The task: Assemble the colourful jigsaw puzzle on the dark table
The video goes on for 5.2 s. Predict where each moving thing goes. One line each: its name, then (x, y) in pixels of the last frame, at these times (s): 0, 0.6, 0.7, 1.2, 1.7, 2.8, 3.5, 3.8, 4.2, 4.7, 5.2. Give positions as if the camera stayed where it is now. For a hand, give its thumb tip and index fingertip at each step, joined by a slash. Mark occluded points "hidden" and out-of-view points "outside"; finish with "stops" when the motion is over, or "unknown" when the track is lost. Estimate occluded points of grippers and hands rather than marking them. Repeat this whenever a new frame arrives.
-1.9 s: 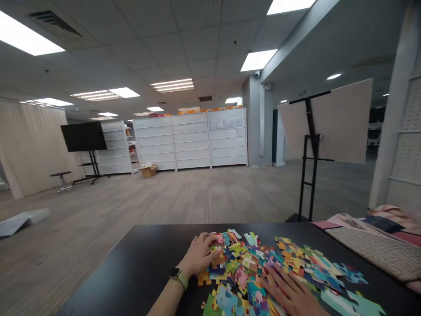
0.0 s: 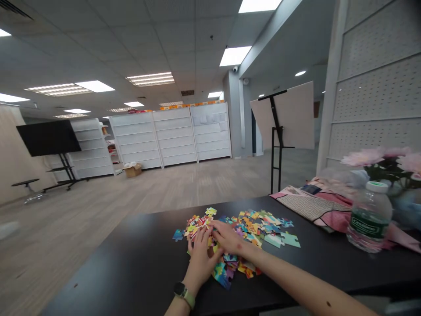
pile of colourful jigsaw pieces: (234, 239) (228, 241) (223, 240) (224, 243) (220, 238) (226, 248) (224, 251) (223, 255) (226, 250) (226, 252) (220, 250)
lime green jigsaw piece: hidden hidden hidden (193, 251) hidden (194, 265) (186, 264) stops
left hand: (221, 249)/(213, 228) (237, 278)/(225, 241) (236, 273)/(225, 241) (240, 252)/(229, 227) (191, 231)/(182, 224) (201, 245)/(196, 229) (240, 288)/(229, 259) (230, 280)/(217, 245) (211, 253)/(213, 237) (238, 248)/(227, 228) (269, 299)/(246, 248)
right hand: (211, 231)/(205, 227) (257, 226)/(262, 218) (245, 232)/(247, 222) (233, 225)/(230, 218) unknown

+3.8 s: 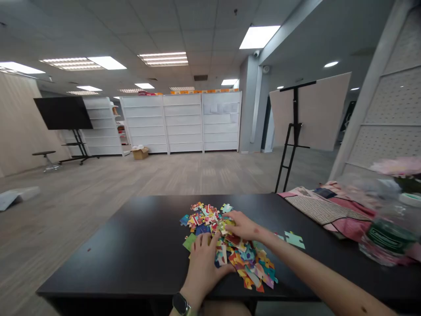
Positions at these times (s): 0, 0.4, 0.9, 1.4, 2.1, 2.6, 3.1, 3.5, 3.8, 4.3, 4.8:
pile of colourful jigsaw pieces: (227, 244) (231, 241) (229, 242) (224, 240) (218, 235) (214, 230) (222, 229) (218, 226) (218, 232) (223, 230) (232, 231)
left hand: (233, 268)/(222, 234) (215, 241)/(219, 226) (243, 240)/(234, 220) (273, 294)/(252, 242) (220, 264)/(206, 248) (237, 256)/(231, 239) (265, 255)/(250, 234) (215, 231)/(213, 219) (209, 240)/(209, 233) (227, 260)/(216, 229) (245, 257)/(235, 226)
right hand: (227, 224)/(224, 214) (282, 234)/(281, 229) (254, 235)/(250, 224) (259, 247)/(254, 237) (231, 270)/(232, 239) (243, 260)/(237, 238) (259, 259)/(254, 236) (222, 232)/(217, 219) (238, 222)/(231, 218) (243, 262)/(237, 231) (255, 238)/(252, 220)

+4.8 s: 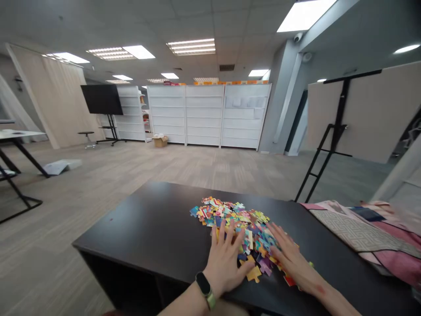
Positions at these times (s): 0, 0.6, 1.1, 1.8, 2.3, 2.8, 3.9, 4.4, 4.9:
pile of colourful jigsaw pieces: (242, 233) (238, 233) (255, 238) (265, 240) (269, 243) (274, 238) (267, 233) stops
blue and teal jigsaw piece: hidden hidden (212, 228) (220, 232) (220, 232) (215, 237) (207, 241) (206, 240) (204, 240)
blue jigsaw piece with red tab: hidden hidden hidden (227, 218) (227, 218) (220, 229) (217, 234) (215, 231) (214, 228)
lime green jigsaw piece: (197, 240) (197, 240) (197, 240) (197, 240) (197, 240) hidden hidden hidden (262, 258)
left hand: (255, 264)/(247, 229) (222, 230)/(221, 208) (256, 271)/(251, 224) (225, 197)/(219, 190) (238, 204)/(243, 204) (216, 248)/(221, 236) (196, 253)/(205, 241) unknown
right hand: (267, 246)/(265, 226) (262, 253)/(256, 226) (267, 289)/(262, 242) (313, 255)/(302, 247) (313, 255)/(307, 251) (253, 263)/(247, 260) (256, 280)/(247, 256) unknown

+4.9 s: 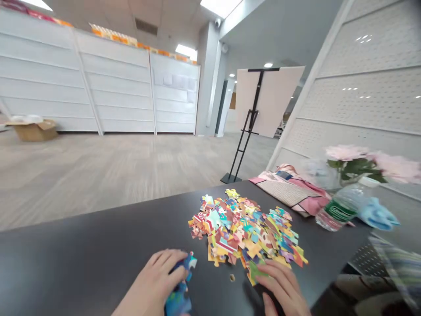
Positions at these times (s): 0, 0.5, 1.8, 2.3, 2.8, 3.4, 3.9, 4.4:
blue and teal jigsaw piece: (178, 300) (163, 285) outside outside outside outside outside outside
blue jigsaw piece with red tab: (188, 264) hidden (158, 305) stops
dark blue jigsaw piece with green pattern: hidden hidden hidden (181, 295) (188, 296) outside outside outside
left hand: (184, 297)/(191, 275) (178, 283)/(185, 267) outside/(164, 298) outside outside outside outside outside
right hand: (268, 292)/(257, 282) (293, 290)/(285, 275) (254, 266)/(248, 263) (188, 309)/(190, 310) (201, 297)/(183, 290) outside outside outside

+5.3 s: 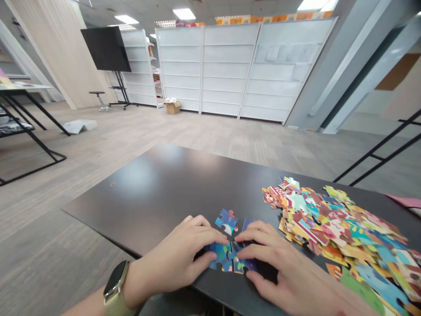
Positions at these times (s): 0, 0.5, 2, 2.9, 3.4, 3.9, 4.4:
blue and teal jigsaw piece: (222, 255) (224, 255) (227, 258) (196, 220) (191, 216) (191, 216) (206, 224)
dark blue jigsaw piece with green pattern: (243, 258) (243, 259) (244, 260) (244, 260) (244, 260) (244, 250) (257, 229)
indigo corner jigsaw piece: (249, 226) hidden (254, 234) (254, 224) (247, 236) (176, 198) (194, 217)
left hand: (214, 256)/(233, 251) (215, 255)/(234, 264) (227, 273)/(241, 253) (202, 224)/(211, 216) (241, 231)/(248, 220) (173, 194)/(181, 192) (199, 227)/(203, 213)
right hand: (255, 271)/(236, 266) (261, 252)/(240, 244) (264, 245)/(247, 225) (261, 235)/(247, 215) (252, 244)/(247, 224) (260, 262)/(248, 251) (269, 238)/(260, 229)

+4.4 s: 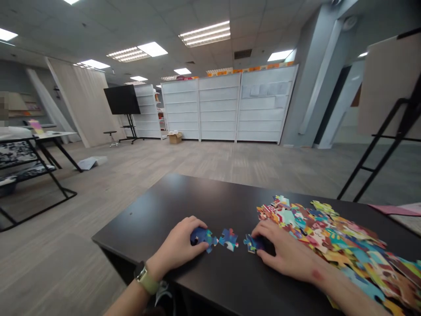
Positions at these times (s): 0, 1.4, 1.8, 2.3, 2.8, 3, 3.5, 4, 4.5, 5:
blue and teal jigsaw piece: (209, 241) (227, 265) (229, 260) stops
blue jigsaw piece with red tab: (228, 239) (228, 239) (228, 239) (228, 239) (228, 239) (228, 239) (228, 239) (237, 244) stops
dark blue jigsaw piece with green pattern: (253, 244) hidden (257, 232) stops
indigo corner jigsaw piece: (199, 236) (199, 232) (199, 232) (199, 232) (199, 232) (199, 232) (199, 232) (199, 232) (221, 224) (217, 227)
left hand: (204, 245)/(207, 232) (224, 256)/(232, 241) (239, 262)/(248, 252) (238, 264)/(246, 255) (237, 262)/(245, 257) (235, 262)/(245, 257) (237, 262)/(247, 254) (249, 275)/(239, 261) (219, 222)/(219, 224) (215, 227)/(216, 227)
right hand: (261, 249)/(254, 242) (255, 243)/(248, 237) (350, 248)/(330, 233) outside (406, 265)/(390, 252) (383, 256)/(382, 252) (391, 244)/(383, 238) (244, 269)/(243, 263) (276, 199)/(279, 199) (288, 190)/(289, 187)

